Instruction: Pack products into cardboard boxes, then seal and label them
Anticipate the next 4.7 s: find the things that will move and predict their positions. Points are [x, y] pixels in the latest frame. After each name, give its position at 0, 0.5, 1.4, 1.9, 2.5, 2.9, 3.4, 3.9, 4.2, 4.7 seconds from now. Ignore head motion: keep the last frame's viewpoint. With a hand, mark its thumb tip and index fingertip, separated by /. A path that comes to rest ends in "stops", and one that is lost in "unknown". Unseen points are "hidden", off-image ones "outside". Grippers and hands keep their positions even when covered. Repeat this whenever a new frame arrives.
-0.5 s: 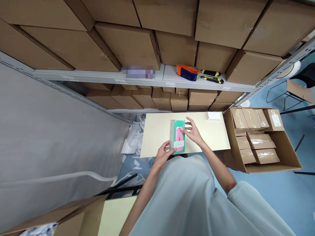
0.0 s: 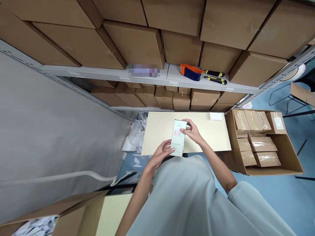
green product box with pink picture: [179, 138] [176, 137] [180, 137] [181, 135] [179, 136] [176, 141] [180, 135] [184, 134] [185, 135] [183, 134]
left hand: [175, 148]/[173, 142] [177, 146]/[172, 140] [178, 146]/[176, 141] [178, 143]/[174, 139] [178, 149]/[175, 137] [172, 144]/[168, 133] [176, 147]/[172, 134] [171, 140]/[174, 137] [178, 145]/[183, 143] [182, 145]/[176, 134]
right hand: [180, 130]/[181, 122] [178, 130]/[183, 117] [180, 130]/[184, 119] [182, 127]/[184, 120] [179, 137]/[180, 126] [182, 149]/[178, 143] [183, 139]/[183, 128] [189, 123]/[189, 120] [191, 124]/[189, 122] [187, 125]/[189, 118]

